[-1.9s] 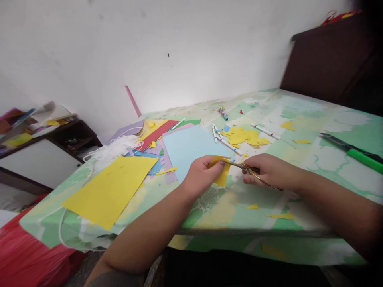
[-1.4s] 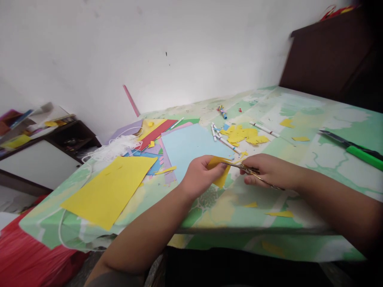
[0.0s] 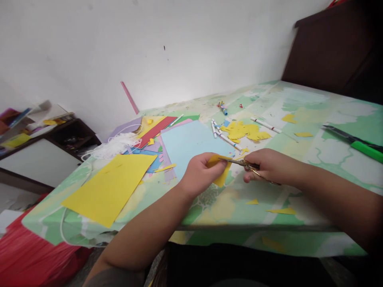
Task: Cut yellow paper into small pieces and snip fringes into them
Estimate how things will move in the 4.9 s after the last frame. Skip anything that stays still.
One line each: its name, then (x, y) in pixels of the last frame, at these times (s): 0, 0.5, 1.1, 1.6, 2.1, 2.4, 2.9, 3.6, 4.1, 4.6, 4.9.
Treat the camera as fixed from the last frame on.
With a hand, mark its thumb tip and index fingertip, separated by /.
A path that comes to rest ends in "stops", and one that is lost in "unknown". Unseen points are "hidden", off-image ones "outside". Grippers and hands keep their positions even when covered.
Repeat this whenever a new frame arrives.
small fringed yellow paper piece: (222, 168) (223, 165) (222, 165) (222, 165) (222, 164) stops

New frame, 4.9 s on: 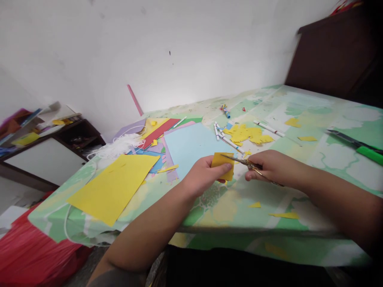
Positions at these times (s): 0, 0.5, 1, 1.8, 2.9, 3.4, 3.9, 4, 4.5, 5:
left hand: (235, 165)/(232, 167) (232, 162)/(231, 169) (232, 162)/(231, 170) (227, 158)/(225, 166) (232, 164)/(228, 172) (231, 164)/(231, 168) stops
right hand: (241, 176)/(258, 174) (240, 177)/(257, 174) (241, 177)/(258, 174) (242, 179)/(254, 175) (242, 180)/(254, 177) (241, 179)/(256, 174) (241, 175)/(255, 172) (242, 175)/(256, 172) (243, 177)/(250, 174) (242, 178)/(251, 175)

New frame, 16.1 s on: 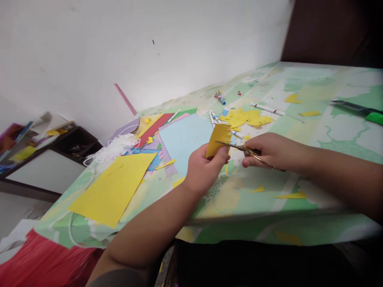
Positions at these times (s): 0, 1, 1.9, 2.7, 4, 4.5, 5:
gold metal scissors: (246, 149) (247, 151) (246, 153) (246, 164) hidden outside outside
small fringed yellow paper piece: (219, 139) (220, 138) (221, 136) (215, 113) outside (255, 270) hidden
left hand: (228, 146)/(225, 154) (227, 144)/(228, 152) (228, 146)/(227, 154) (219, 134)/(209, 155) outside outside outside
right hand: (238, 164)/(253, 160) (239, 165)/(251, 160) (240, 166)/(254, 164) (239, 179)/(246, 192) outside/(295, 270) outside outside

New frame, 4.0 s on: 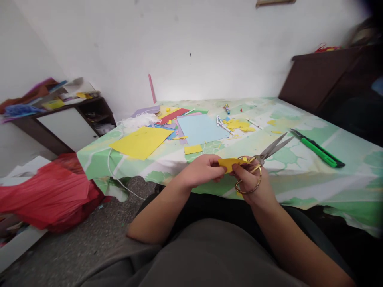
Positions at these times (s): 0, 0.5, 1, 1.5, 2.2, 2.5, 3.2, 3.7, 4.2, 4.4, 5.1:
gold metal scissors: (259, 159) (241, 183) (234, 189) (235, 193) stops
small fringed yellow paper piece: (231, 164) (224, 147) (237, 162) (239, 167) (241, 169) (242, 169) (241, 167) (237, 162) (240, 168) stops
left hand: (225, 172)/(227, 174) (217, 158)/(213, 166) (225, 170)/(222, 177) (226, 175)/(223, 181) (228, 176)/(221, 182) (228, 174)/(224, 181) (227, 174)/(222, 180) (228, 168)/(221, 176) (230, 174)/(223, 181) stops
right hand: (231, 165)/(236, 164) (229, 183)/(231, 193) (224, 190)/(227, 200) (225, 199)/(224, 204) (227, 200)/(225, 205) (227, 200)/(226, 205) (226, 196)/(226, 204) (228, 199)/(221, 200) (229, 197)/(224, 201) (229, 197)/(223, 200) (227, 198)/(225, 204)

